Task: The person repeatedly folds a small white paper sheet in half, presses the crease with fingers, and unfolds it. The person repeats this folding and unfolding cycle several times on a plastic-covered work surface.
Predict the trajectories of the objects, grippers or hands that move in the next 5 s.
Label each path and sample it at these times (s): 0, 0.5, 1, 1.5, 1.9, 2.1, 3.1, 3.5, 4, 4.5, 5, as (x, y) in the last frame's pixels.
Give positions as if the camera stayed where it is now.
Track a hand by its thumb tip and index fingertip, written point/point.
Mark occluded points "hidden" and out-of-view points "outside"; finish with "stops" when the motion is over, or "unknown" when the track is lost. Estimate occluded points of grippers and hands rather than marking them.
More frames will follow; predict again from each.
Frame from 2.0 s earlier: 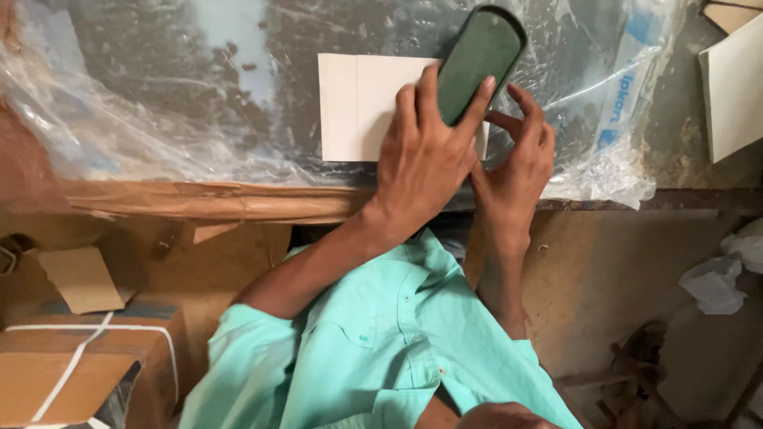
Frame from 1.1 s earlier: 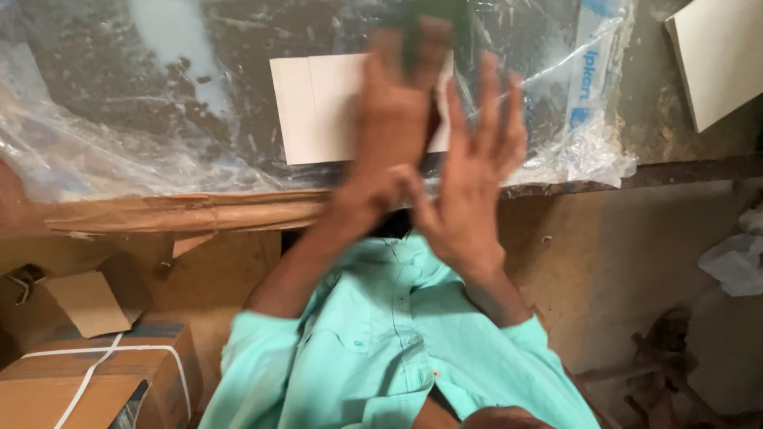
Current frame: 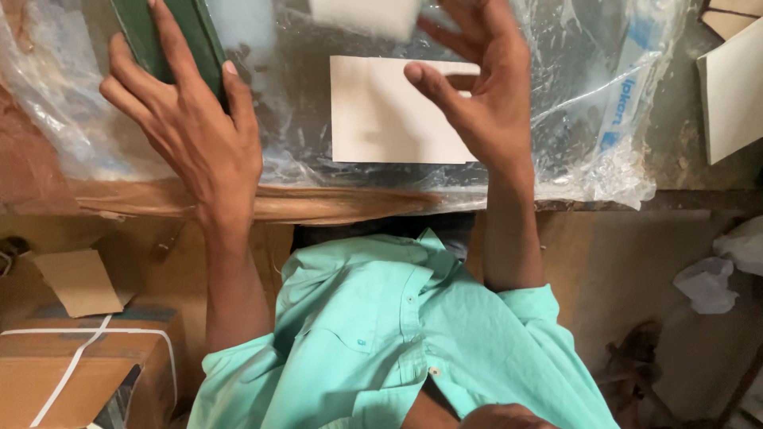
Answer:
dark green oblong plastic lid: (169, 33) (514, 94) (466, 85) (352, 29) (172, 3) (165, 4) (207, 67) stops
white paper sheet: (403, 111) (403, 111) (403, 111) (403, 111) (403, 111) (403, 111) (327, 95) (339, 103) (338, 95) (358, 109) (377, 115)
left hand: (230, 92)/(170, 31) (488, 143)/(521, 88) (489, 156)/(482, 109) (381, 79)/(386, 14) (222, 82)/(180, 10) (213, 79)/(168, 11) (323, 111)/(274, 88) (341, 133)/(304, 110) (346, 120)/(292, 69) (360, 122)/(313, 69) (365, 132)/(360, 75)
right hand: (404, 71)/outside (488, 161)/(540, 108) (377, 192)/(392, 129) (489, 161)/(533, 112) (481, 145)/(494, 128) (475, 131)/(484, 119) (394, 126)/(399, 98) (399, 135)/(410, 99) (376, 150)/(417, 79) (416, 146)/(438, 88) (428, 129)/(475, 98)

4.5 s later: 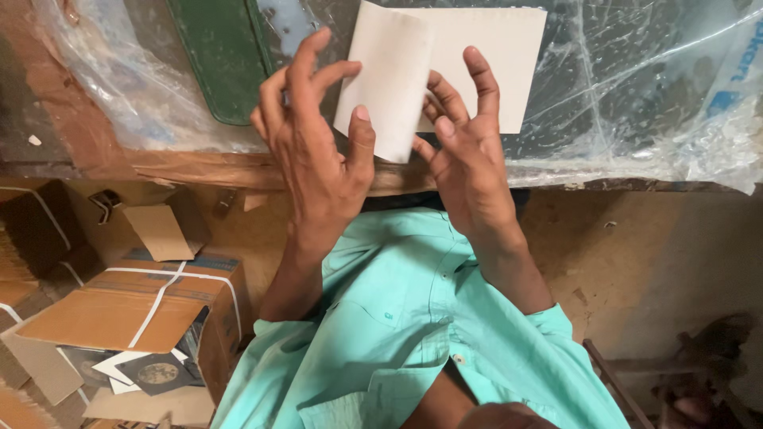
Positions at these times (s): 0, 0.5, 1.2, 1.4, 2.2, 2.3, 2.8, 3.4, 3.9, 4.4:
dark green oblong plastic lid: (224, 45) (224, 45) (224, 45) (224, 45) (401, 48) (259, 57) (603, 58) (164, 33) (192, 46) (192, 46)
white paper sheet: (387, 79) (410, 84) (398, 91) (427, 9) hidden hidden hidden hidden hidden hidden
white paper sheet: (465, 69) (465, 69) (465, 69) (465, 69) (465, 69) (465, 69) (465, 69) (465, 69) (384, 74) hidden
left hand: (374, 106)/(322, 44) (386, 113)/(377, 47) (278, 137)/(250, 82) (252, 136)/(224, 84) (427, 112)/(429, 16) (322, 99)/(299, 6) (576, 96)/(630, 26) (223, 62)/outside (247, 104)/(231, 72) (239, 67)/(177, 39)
right hand: (443, 130)/(476, 54) (460, 108)/(519, 67) (382, 118)/(407, 101) (419, 21)/(434, 11) (488, 128)/(560, 64) (456, 164)/(529, 83) (370, 196)/(387, 144) (533, 111)/(563, 83) (388, 100)/(392, 45) (400, 22)/outside

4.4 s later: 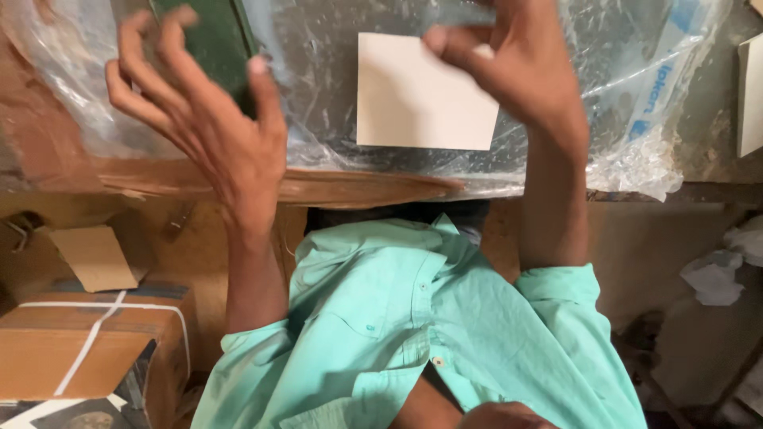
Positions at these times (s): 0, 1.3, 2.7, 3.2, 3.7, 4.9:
dark green oblong plastic lid: (209, 42) (380, 36) (197, 18) (265, 71) (590, 96) (213, 16)
left hand: (257, 69)/(197, 37) (424, 72)/(412, 39) (258, 31)/outside (313, 110)/(300, 35) (558, 122)/(609, 78) (233, 61)/(197, 20)
right hand: (428, 37)/outside (494, 142)/(514, 105) (443, 106)/(495, 42) (442, 163)/(519, 90) (426, 167)/(469, 101) outside

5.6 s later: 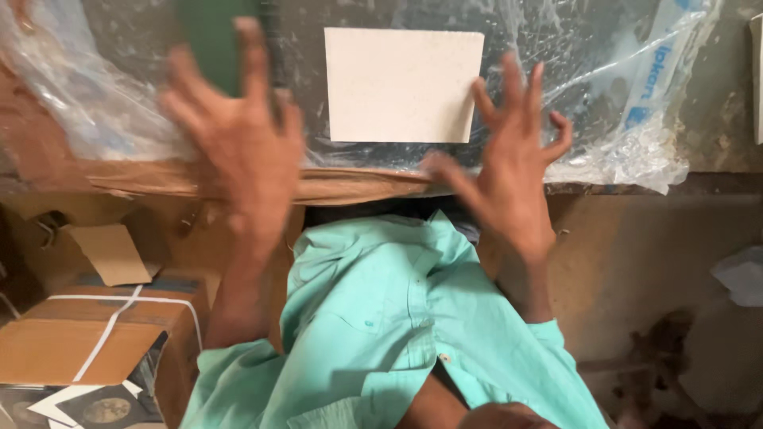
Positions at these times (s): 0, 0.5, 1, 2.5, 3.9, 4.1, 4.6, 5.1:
dark green oblong plastic lid: (224, 42) (590, 68) (169, 3) hidden (182, 1) (196, 1) (177, 17) (177, 17)
left hand: (294, 83)/outside (555, 91)/(603, 39) (223, 46)/outside unknown
right hand: (418, 156)/(491, 68) (345, 178)/(377, 99) (442, 135)/(468, 103) (438, 111)/(487, 49) (446, 132)/(458, 104) (443, 116)/(463, 91) (432, 100)/(455, 78) (444, 86)/(466, 75)

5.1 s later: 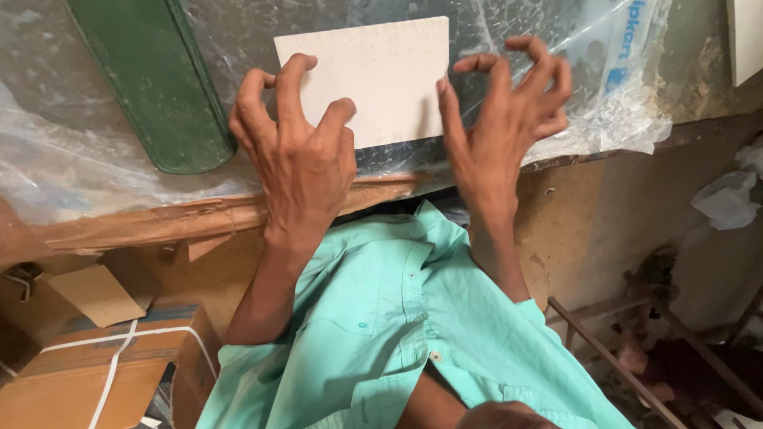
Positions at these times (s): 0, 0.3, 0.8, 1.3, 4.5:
white paper sheet: (370, 83) (370, 83) (370, 83) (366, 85) outside
left hand: (334, 132)/(342, 120) (334, 132)/(342, 120) (334, 131)/(342, 119) (331, 134)/(338, 118) (419, 11)/outside
right hand: (437, 93)/(458, 79) (449, 75)/(460, 79) (445, 75)/(461, 78) (431, 80)/(447, 80) outside

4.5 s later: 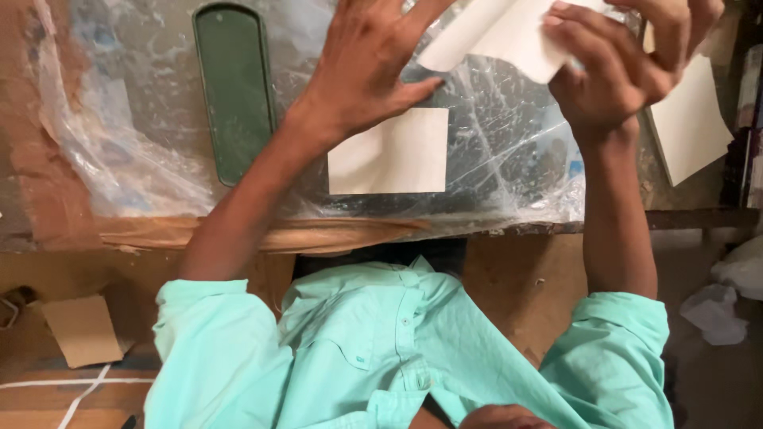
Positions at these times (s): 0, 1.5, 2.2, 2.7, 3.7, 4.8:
dark green oblong plastic lid: (236, 93) (236, 93) (236, 93) (236, 93) (236, 93) (415, 81)
white paper sheet: (507, 30) (522, 62) (500, 74) (498, 75) hidden hidden
left hand: (438, 78)/outside (513, 91)/(505, 75) (487, 89)/(472, 94) (491, 85)/(476, 94) (294, 28)/outside (405, 132)/(428, 81)
right hand: (551, 25)/(549, 17) (526, 65)/(521, 64) (482, 112)/(483, 101) (469, 131)/(465, 119) (471, 159)/(507, 115) (432, 141)/(461, 112)

